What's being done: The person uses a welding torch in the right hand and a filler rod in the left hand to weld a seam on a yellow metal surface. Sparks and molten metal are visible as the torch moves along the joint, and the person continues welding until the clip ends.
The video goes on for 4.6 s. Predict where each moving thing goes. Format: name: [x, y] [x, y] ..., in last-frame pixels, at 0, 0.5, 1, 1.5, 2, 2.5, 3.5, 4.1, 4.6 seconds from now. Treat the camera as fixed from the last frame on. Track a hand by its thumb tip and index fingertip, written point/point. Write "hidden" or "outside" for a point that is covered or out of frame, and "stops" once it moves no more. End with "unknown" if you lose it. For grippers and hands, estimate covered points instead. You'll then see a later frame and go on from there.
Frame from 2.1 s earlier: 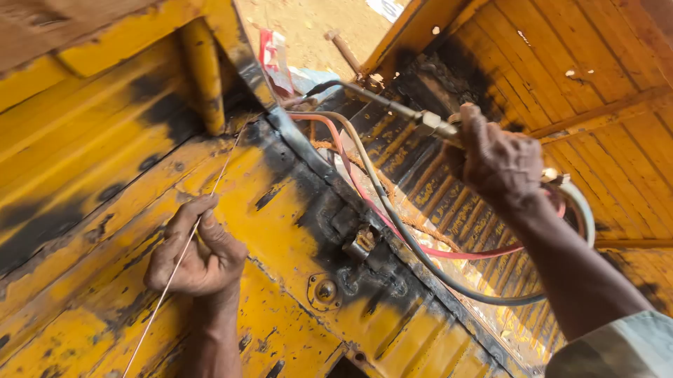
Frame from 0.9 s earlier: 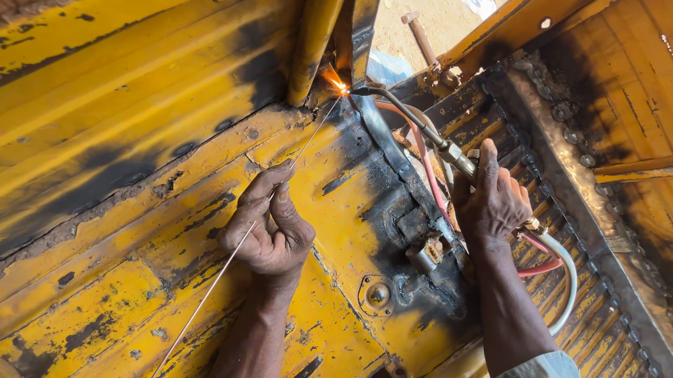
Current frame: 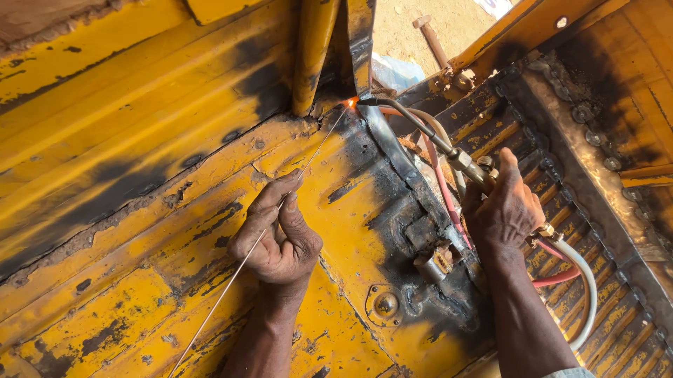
brass gas welding torch: [465, 163] [458, 161] [457, 165] [435, 158] [431, 161] [425, 160] stops
thin copper-colored filler rod: [259, 240] [275, 226] [288, 221] [297, 239] [303, 221] [293, 226] stops
left hand: [290, 199]/[272, 193] [294, 198]/[274, 196] [291, 217]/[285, 220] [309, 208]/[299, 211] [308, 208]/[306, 214] [301, 209]/[298, 213] stops
right hand: [480, 177]/[503, 157] [472, 170]/[489, 149] [460, 176]/[480, 153] [446, 171]/[462, 167] [443, 181]/[459, 152] [441, 183]/[452, 161] [443, 178]/[462, 185] [435, 175]/[460, 179] [440, 178]/[449, 156]

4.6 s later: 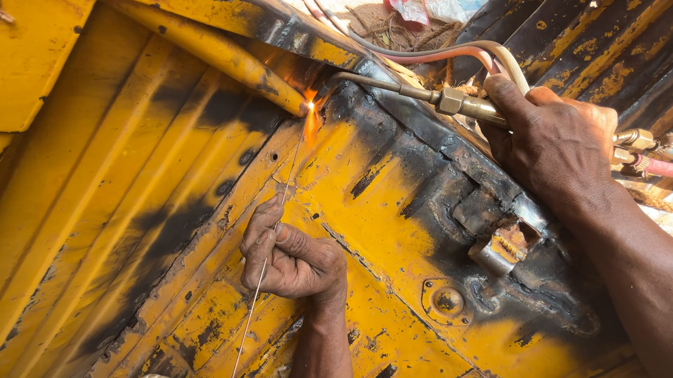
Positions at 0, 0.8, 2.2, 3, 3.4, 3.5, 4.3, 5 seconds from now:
thin copper-colored filler rod: [268, 247] [273, 244] [274, 241] [282, 244] [285, 240] stops
left hand: [279, 225]/[272, 232] [281, 226]/[276, 233] [286, 221]/[280, 228] [292, 221]/[283, 227] [294, 218]/[286, 223] [296, 218]/[287, 224] [295, 215]/[287, 221] [296, 214]/[287, 217]

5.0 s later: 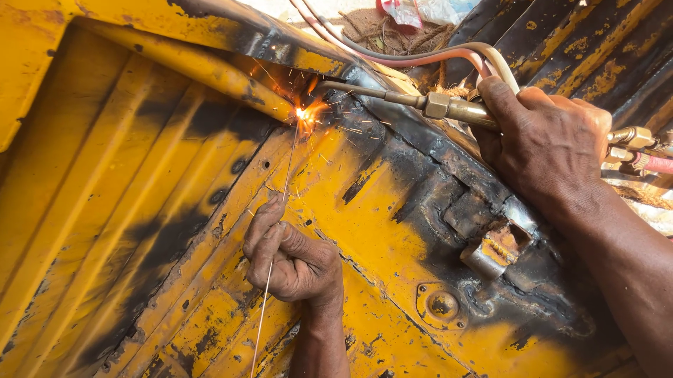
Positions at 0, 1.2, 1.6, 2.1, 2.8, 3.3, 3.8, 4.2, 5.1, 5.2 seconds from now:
thin copper-colored filler rod: [273, 249] [273, 246] [271, 247] [274, 245] [271, 249] [270, 250] [271, 248] [269, 248] [239, 223] [252, 222]
left hand: [287, 224]/[277, 228] [286, 221]/[275, 226] [282, 219]/[274, 225] [285, 218]/[275, 225] [283, 216]/[275, 220] [282, 216]/[273, 220] [281, 216]/[273, 220] [283, 218]/[273, 226] [283, 155]/[266, 136] [284, 153]/[266, 133]
right hand: [478, 120]/[484, 89] [474, 123]/[482, 89] [477, 123]/[480, 86] [476, 128]/[482, 86] [476, 123]/[485, 90] [473, 117]/[480, 88] [474, 119]/[482, 86] [474, 113]/[489, 85] [489, 116]/[501, 79] [487, 112]/[506, 82]

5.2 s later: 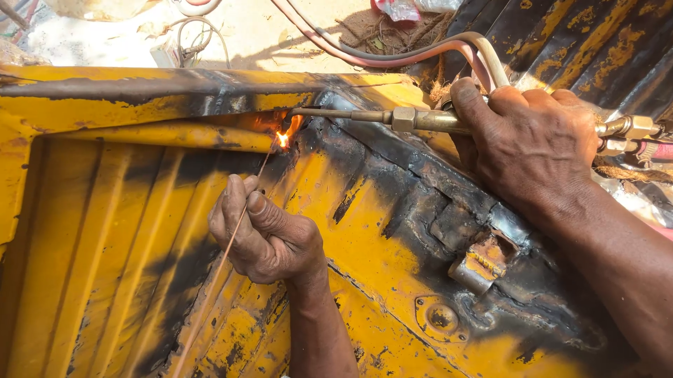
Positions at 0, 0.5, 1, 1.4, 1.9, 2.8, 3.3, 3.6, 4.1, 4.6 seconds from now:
brass gas welding torch: [405, 120] [401, 121] [399, 122] [398, 121] [398, 122] [454, 101] [459, 89] [445, 97] stops
thin copper-colored filler rod: [223, 257] [210, 260] [215, 255] [212, 252] [208, 254] [231, 290] [205, 315] [202, 324] [201, 332] [203, 327]
left hand: [249, 194]/[229, 179] [250, 190]/[230, 176] [254, 189]/[235, 176] [252, 189]/[230, 175] [246, 195]/[221, 182] [250, 236]/[221, 255] [223, 254]/[190, 274] [222, 255]/[188, 283] [225, 254]/[195, 275] [221, 259]/[193, 280]
right hand: [454, 126]/[466, 95] [454, 132]/[460, 91] [452, 134]/[455, 92] [453, 132]/[455, 90] [452, 134]/[453, 91] [493, 99]/[481, 68] [488, 84]/[483, 58] [469, 103]/[463, 69] [466, 103]/[468, 74] [465, 105]/[463, 77]

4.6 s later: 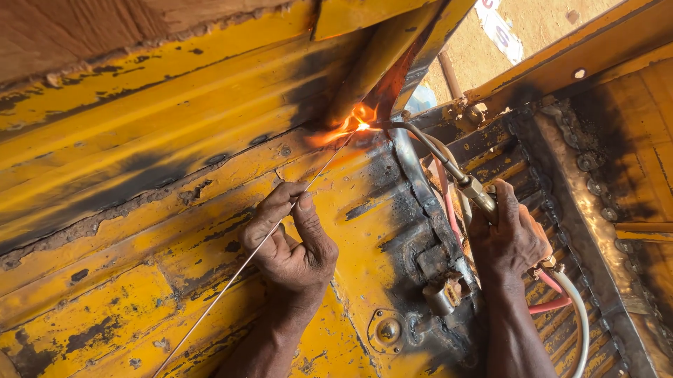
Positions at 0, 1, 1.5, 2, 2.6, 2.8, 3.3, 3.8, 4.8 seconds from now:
brass gas welding torch: [472, 188] [469, 185] [467, 188] [467, 185] [484, 188] [480, 187] [467, 189] [465, 188] [459, 186]
thin copper-colored filler rod: [251, 256] [255, 255] [262, 253] [246, 255] [274, 250] [271, 245] [260, 245] [248, 250] [248, 251]
left hand: [305, 200]/[283, 205] [312, 197]/[293, 204] [297, 208]/[283, 215] [301, 199]/[282, 206] [313, 205]/[296, 212] [312, 197]/[298, 202] [306, 198]/[285, 210] [304, 198]/[285, 202] [305, 196]/[286, 200]

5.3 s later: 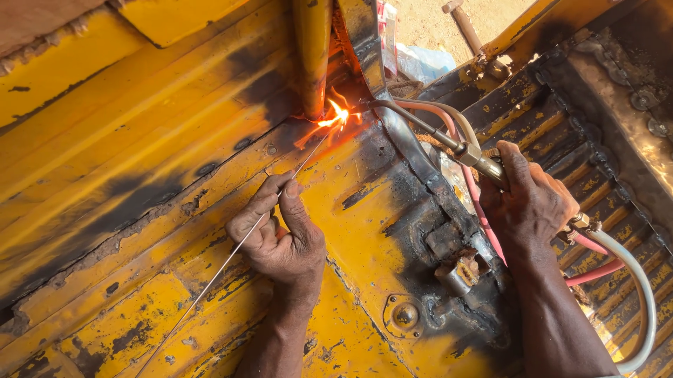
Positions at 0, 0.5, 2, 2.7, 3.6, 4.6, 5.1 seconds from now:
brass gas welding torch: [470, 155] [469, 155] [468, 157] [466, 158] [464, 160] [466, 159] [522, 162]
thin copper-colored filler rod: [233, 253] [234, 252] [239, 250] [243, 249] [246, 247] [247, 247] [260, 240]
left hand: [291, 189]/[268, 190] [291, 188]/[270, 189] [296, 185]/[278, 192] [298, 186]/[278, 193] stops
right hand: [489, 170]/[500, 153] [484, 171]/[499, 152] [485, 171]/[499, 156] [486, 172]/[498, 156] [483, 174]/[496, 159] [483, 175]/[495, 156] [527, 173]/[543, 162]

